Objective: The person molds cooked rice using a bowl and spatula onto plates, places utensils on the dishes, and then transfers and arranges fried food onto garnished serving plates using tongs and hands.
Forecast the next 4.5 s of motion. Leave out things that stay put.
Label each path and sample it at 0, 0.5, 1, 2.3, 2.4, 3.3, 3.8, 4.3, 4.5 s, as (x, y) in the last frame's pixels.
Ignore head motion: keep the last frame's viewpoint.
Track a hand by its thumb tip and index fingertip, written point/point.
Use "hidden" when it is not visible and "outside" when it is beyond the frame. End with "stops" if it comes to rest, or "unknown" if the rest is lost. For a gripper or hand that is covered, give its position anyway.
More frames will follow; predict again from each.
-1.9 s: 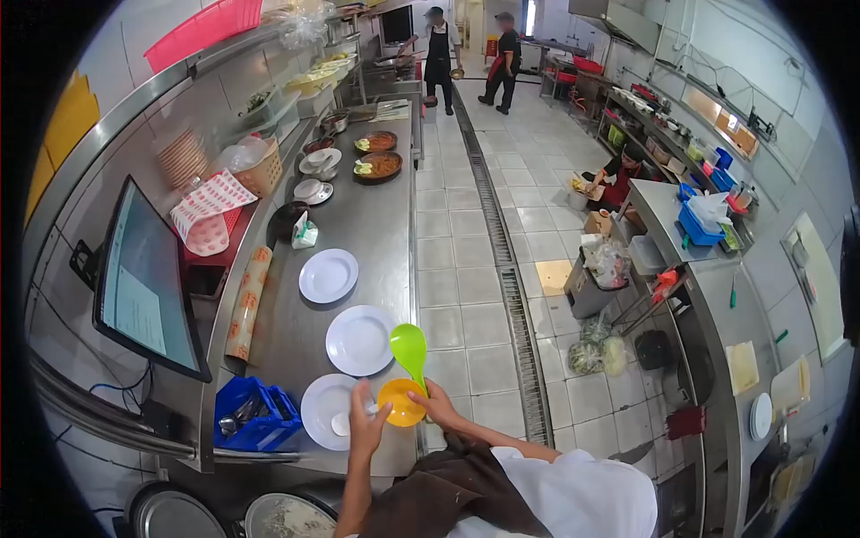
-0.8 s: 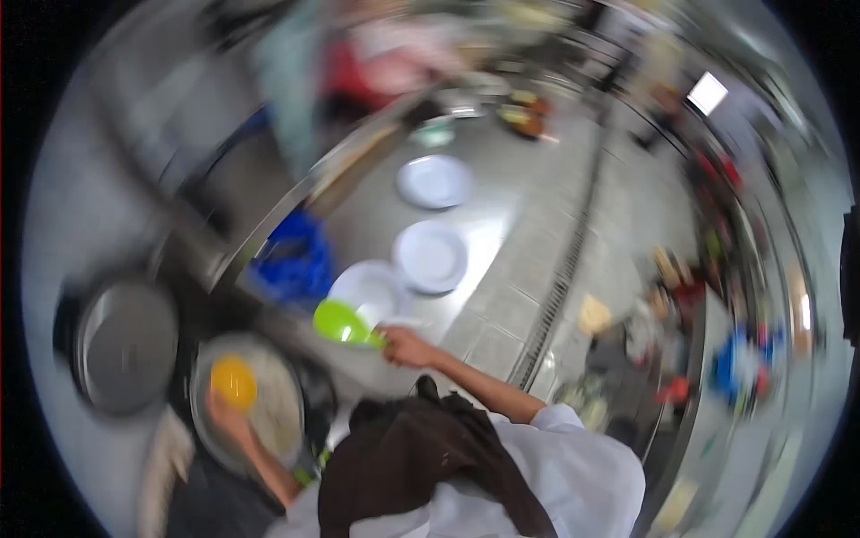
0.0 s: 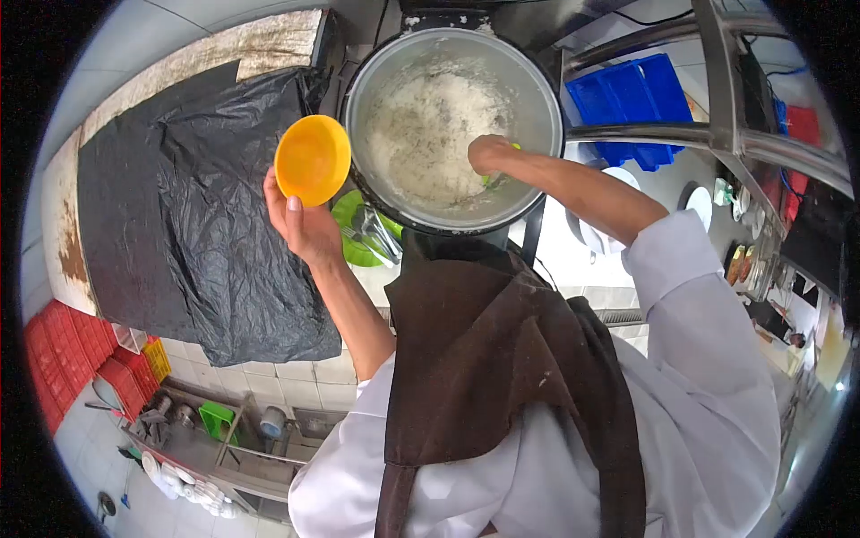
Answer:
small orange plastic bowl: (312, 160) (300, 172) (299, 166) (459, 100) (483, 98) (485, 108) (496, 104) (481, 85) (480, 91)
green plastic rice spatula: (494, 164) (487, 161) (470, 146) (516, 139) (506, 120) (525, 122) (511, 134) (532, 122) (535, 116)
left hand: (291, 198)/(276, 167) (284, 204)/(285, 167) (291, 194)/(287, 163) (479, 110)/(446, 85) (497, 95)/(473, 84) (498, 101)/(509, 92) (483, 88)/(510, 87) (472, 67)/(502, 64) (460, 73)/(493, 65)
right hand: (491, 168)/(492, 166) (486, 161)/(483, 159) (462, 147)/(460, 145) (491, 147)/(494, 141) (490, 144)/(500, 134) (528, 151)/(533, 143) (510, 158)/(511, 172) (525, 151)/(518, 155) (532, 140)/(528, 147)

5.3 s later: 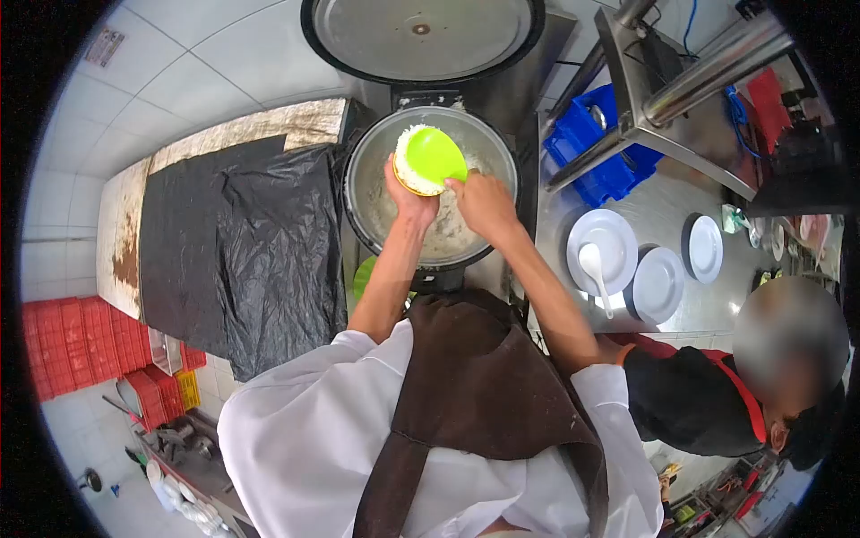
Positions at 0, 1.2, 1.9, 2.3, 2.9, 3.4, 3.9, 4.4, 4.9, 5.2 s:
small orange plastic bowl: (419, 171) (391, 181) (341, 219) (347, 193) (412, 138) (419, 138) (413, 157) (402, 169) (405, 177) (407, 168)
green plastic rice spatula: (443, 161) (439, 143) (432, 183) (421, 174) (427, 141) (435, 139) (421, 164) (421, 178) (425, 161) (415, 173)
molded mound of white rice: (415, 161) (394, 177) (345, 213) (351, 189) (412, 132) (423, 133) (416, 150) (401, 163) (404, 176) (409, 161)
left hand: (389, 156)/(417, 137) (360, 173)/(385, 154) (306, 220)/(329, 194) (313, 192)/(335, 169) (388, 131)/(416, 121) (384, 136)/(397, 113) (376, 152)/(402, 135) (372, 164)/(399, 146) (373, 168)/(398, 152) (376, 161)/(399, 149)
right hand: (451, 181)/(471, 189) (448, 157)/(467, 171) (435, 192)/(439, 194) (421, 177)/(428, 187) (447, 185)/(445, 150) (449, 159)/(464, 172) (430, 184)/(444, 200) (432, 200)/(449, 204) (443, 180)/(458, 191) (427, 193)/(446, 199)

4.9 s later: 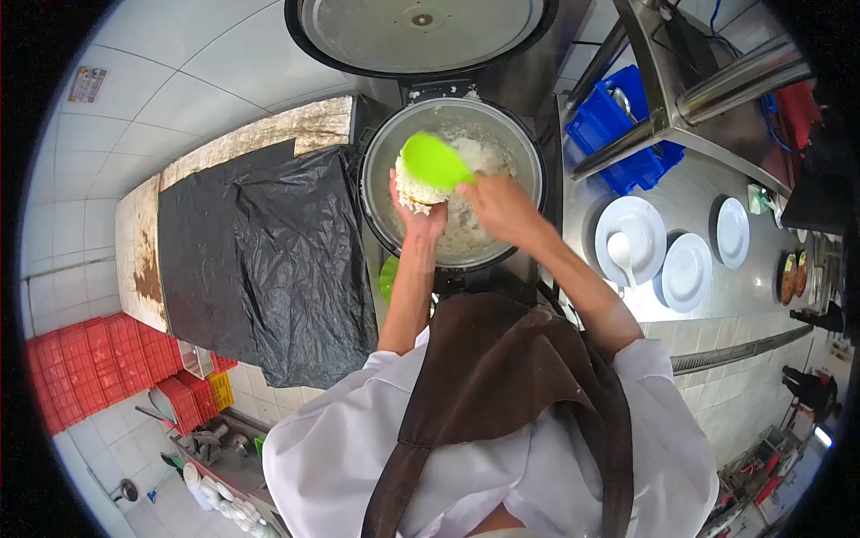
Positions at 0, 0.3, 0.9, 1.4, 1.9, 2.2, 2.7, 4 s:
small orange plastic bowl: (423, 180) (424, 172) (427, 175) (424, 168) (419, 152) (414, 136) (411, 138) (391, 138)
green plastic rice spatula: (443, 165) (433, 178) (446, 161) (438, 160) (457, 134) (458, 166) (455, 157) (481, 158)
molded mound of white rice: (422, 179) (425, 164) (428, 174) (423, 164) (419, 142) (414, 125) (411, 128) (391, 127)
left hand: (389, 174)/(413, 154) (390, 166)/(413, 152) (397, 165)/(422, 146) (389, 158)/(412, 138) (384, 154)/(407, 133) (374, 143)/(399, 116) (363, 153)/(395, 118) (359, 144)/(374, 120)
right hand: (464, 186)/(480, 194) (448, 199)/(468, 202) (463, 170)/(483, 180) (457, 180)/(474, 187) (489, 165)/(492, 155) (494, 184)/(483, 166) (494, 168)/(472, 153) (516, 158)/(495, 149)

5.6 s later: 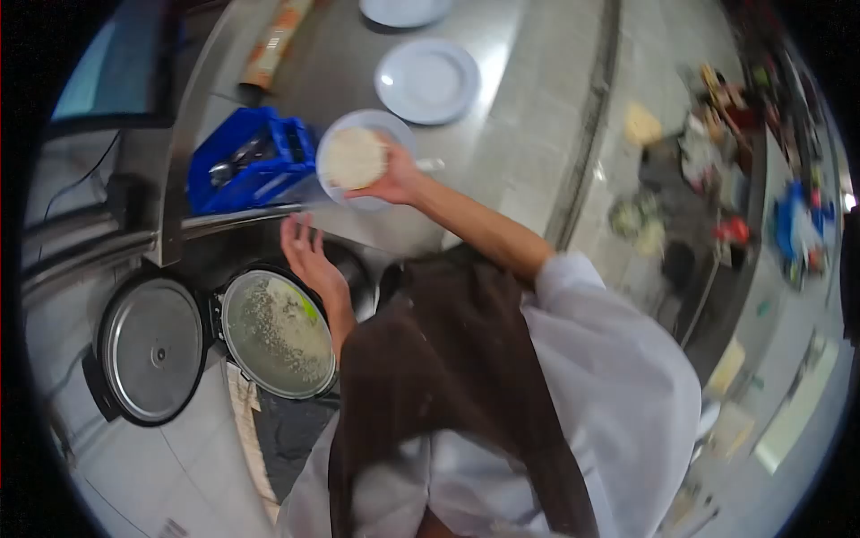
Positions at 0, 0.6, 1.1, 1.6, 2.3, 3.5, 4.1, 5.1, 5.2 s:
small orange plastic bowl: (356, 159) (420, 74) (339, 236) (279, 418) (277, 408) (248, 390) (256, 337) (240, 365) (239, 367)
green plastic rice spatula: (309, 308) (309, 308) (309, 308) (292, 323) (332, 282) (283, 324) (250, 329) (243, 360) (245, 358)
molded mound of white rice: (355, 157) (397, 108) (426, 77) stops
left hand: (298, 242)/(287, 225) (313, 248)/(302, 237) (326, 228)/(317, 206) (275, 433)/(266, 416) (285, 429)/(277, 419) (249, 385)/(241, 394) (248, 352)/(243, 330) (238, 386)/(225, 365) (237, 389)/(224, 368)
right hand: (377, 130)/(338, 144) (417, 85)/(426, 50) (342, 202)/(332, 208) (278, 320)/(272, 316) (325, 293)/(331, 290) (282, 326)/(283, 319) (271, 332)/(262, 323) (243, 361)/(263, 349) (251, 364)/(269, 350)

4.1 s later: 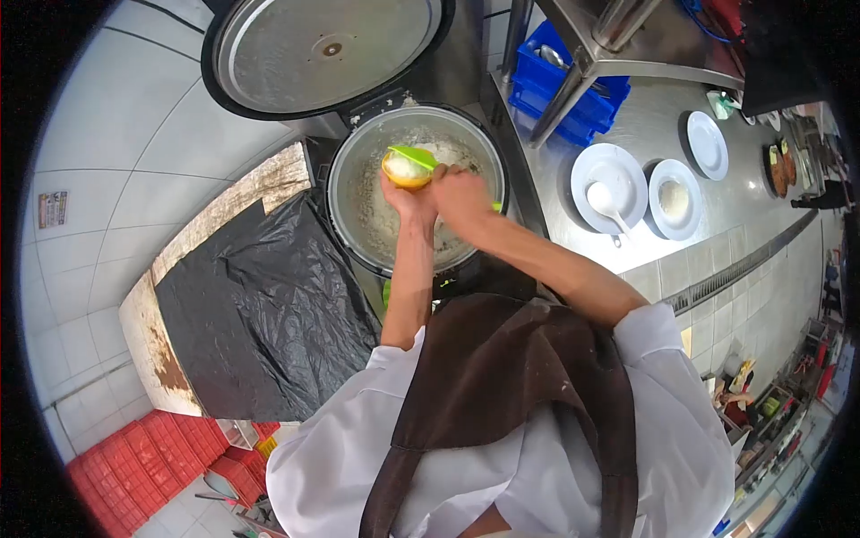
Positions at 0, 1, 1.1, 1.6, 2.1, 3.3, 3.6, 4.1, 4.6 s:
small orange plastic bowl: (407, 169) (379, 169) (377, 169) (386, 167) (382, 172) (326, 234) (331, 223) (383, 160) (380, 158)
green plastic rice spatula: (422, 160) (395, 171) (395, 172) (398, 172) (395, 176) (410, 201) (396, 193) (400, 152) (404, 152)
left hand: (381, 168)/(403, 149) (345, 180)/(360, 149) (342, 181)/(357, 149) (355, 172)/(373, 148) (353, 170)/(377, 148) (297, 246)/(313, 213) (300, 233)/(317, 201) (351, 165)/(370, 139) (347, 171)/(365, 135)
right hand: (448, 189)/(449, 172) (417, 176)/(439, 193) (417, 188)/(441, 200) (416, 194)/(437, 203) (428, 198)/(432, 196) (413, 201)/(421, 204) (402, 189)/(409, 196) (438, 185)/(425, 158) (436, 162)/(452, 174)

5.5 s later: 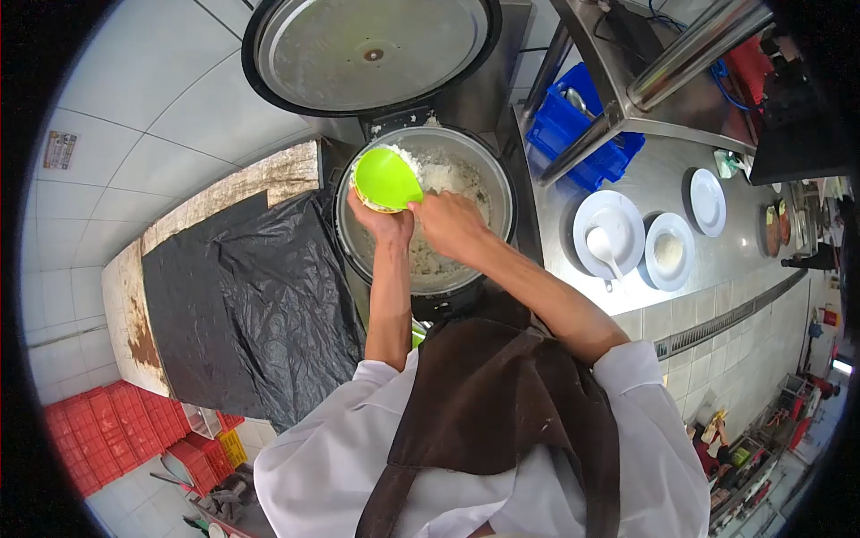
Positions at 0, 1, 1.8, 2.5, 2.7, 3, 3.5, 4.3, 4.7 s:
small orange plastic bowl: (384, 182) (376, 190) (395, 189) (386, 203) (375, 193) (373, 195) (415, 219) (453, 218) (430, 239)
green plastic rice spatula: (395, 183) (396, 198) (411, 186) (442, 160) (404, 201) (437, 173) (401, 176) (425, 162) (470, 231)
left hand: (351, 184)/(374, 157) (346, 202)/(363, 169) (362, 186)/(382, 162) (354, 200)/(376, 175) (345, 199)/(364, 170) (341, 204)/(356, 172) (376, 181)/(414, 175) (410, 178)/(464, 184) (405, 221)/(433, 205)
right hand: (415, 210)/(430, 217) (422, 214)/(440, 224) (442, 197)/(460, 202) (453, 183)/(471, 193) (432, 218)/(449, 223) (458, 199)/(472, 206) (431, 180)/(449, 179) (453, 157)/(449, 149) (460, 199)/(447, 191)

